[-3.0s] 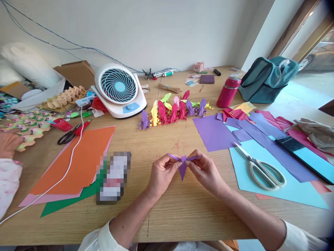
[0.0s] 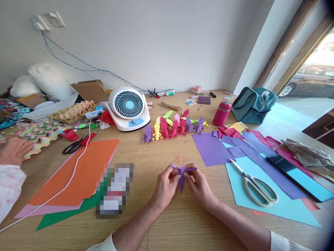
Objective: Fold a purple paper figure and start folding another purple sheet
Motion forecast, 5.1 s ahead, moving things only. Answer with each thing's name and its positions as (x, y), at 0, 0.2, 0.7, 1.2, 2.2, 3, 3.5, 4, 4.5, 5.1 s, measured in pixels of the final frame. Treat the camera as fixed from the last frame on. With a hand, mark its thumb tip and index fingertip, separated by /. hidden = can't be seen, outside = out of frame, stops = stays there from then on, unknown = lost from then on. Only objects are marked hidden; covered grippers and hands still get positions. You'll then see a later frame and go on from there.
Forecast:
left hand: (181, 174)/(181, 174) (181, 173)/(181, 173) (185, 175)/(181, 173) (182, 174)/(181, 173) (186, 175)/(183, 177) (186, 179)/(184, 182) (185, 182)/(185, 185) (185, 180)/(183, 185) (184, 179)/(184, 182) (182, 178)/(180, 181)
right hand: (184, 173)/(184, 173) (184, 172)/(184, 174) (182, 174)/(183, 176) (183, 174)/(183, 176) (190, 177)/(184, 176) (189, 182)/(185, 183) (188, 184)/(185, 184) (189, 184)/(186, 185) (190, 183)/(187, 184) (186, 180)/(186, 180)

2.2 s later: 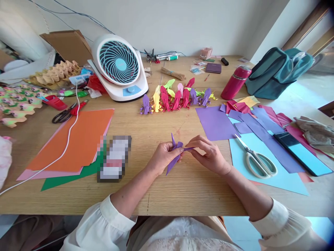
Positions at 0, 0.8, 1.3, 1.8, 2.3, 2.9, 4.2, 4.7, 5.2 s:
left hand: (187, 148)/(184, 150) (187, 152)/(185, 155) (185, 155)/(185, 158) (185, 153)/(183, 158) (184, 152)/(184, 155) (182, 151)/(180, 154) (185, 155)/(183, 156) stops
right hand: (191, 150)/(185, 149) (190, 156)/(185, 156) (189, 157)/(186, 157) (190, 157)/(187, 158) (191, 156)/(188, 157) (187, 153)/(187, 153) (190, 155)/(186, 158) stops

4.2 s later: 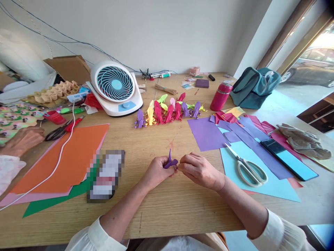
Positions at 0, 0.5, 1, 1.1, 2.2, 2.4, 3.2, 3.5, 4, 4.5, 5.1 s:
right hand: (182, 167)/(179, 170) (181, 167)/(179, 170) (181, 167)/(180, 170) (181, 167)/(179, 169) (183, 165)/(181, 165) (182, 165)/(182, 166) (179, 163)/(183, 168) (178, 164)/(183, 169) (180, 160)/(181, 163) (181, 160)/(180, 157) (186, 162)/(178, 163)

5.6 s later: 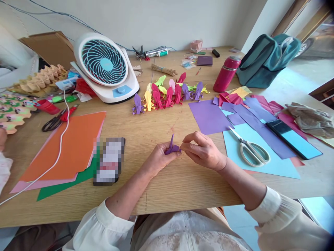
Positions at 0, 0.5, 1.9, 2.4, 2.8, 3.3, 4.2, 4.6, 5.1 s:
left hand: (183, 153)/(180, 154) (181, 148)/(176, 153) (179, 147)/(177, 146) (180, 148)/(177, 153) (182, 149)/(178, 154) (180, 150)/(179, 153) (178, 147)/(177, 149) (178, 147)/(177, 151) (177, 148)/(177, 152)
right hand: (186, 147)/(181, 149) (185, 145)/(182, 149) (183, 145)/(182, 147) (186, 149)/(180, 151) (187, 153)/(181, 154) (185, 151)/(182, 152) (180, 147)/(182, 151) stops

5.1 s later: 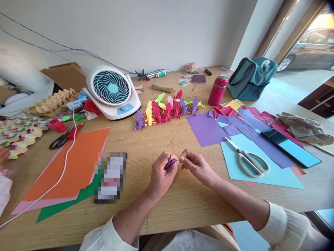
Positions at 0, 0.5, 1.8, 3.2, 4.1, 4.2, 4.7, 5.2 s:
purple folded paper figure: (169, 164) (169, 162) (167, 159) (178, 157) (179, 156) (180, 156) (179, 156) (183, 154)
left hand: (176, 161)/(177, 165) (179, 160)/(177, 162) (173, 159)/(174, 162) (173, 154)/(173, 156) (172, 154)/(173, 154) (172, 155)/(173, 155) (173, 158)/(174, 163) (169, 154)/(176, 153)

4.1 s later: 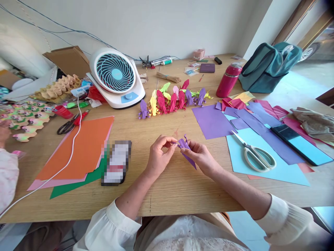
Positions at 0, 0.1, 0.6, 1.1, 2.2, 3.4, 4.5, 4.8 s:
left hand: (176, 144)/(177, 144) (177, 145)/(178, 145) (177, 148)/(178, 153) (174, 144)/(181, 143) (181, 155)/(183, 155) (182, 148)/(178, 152) stops

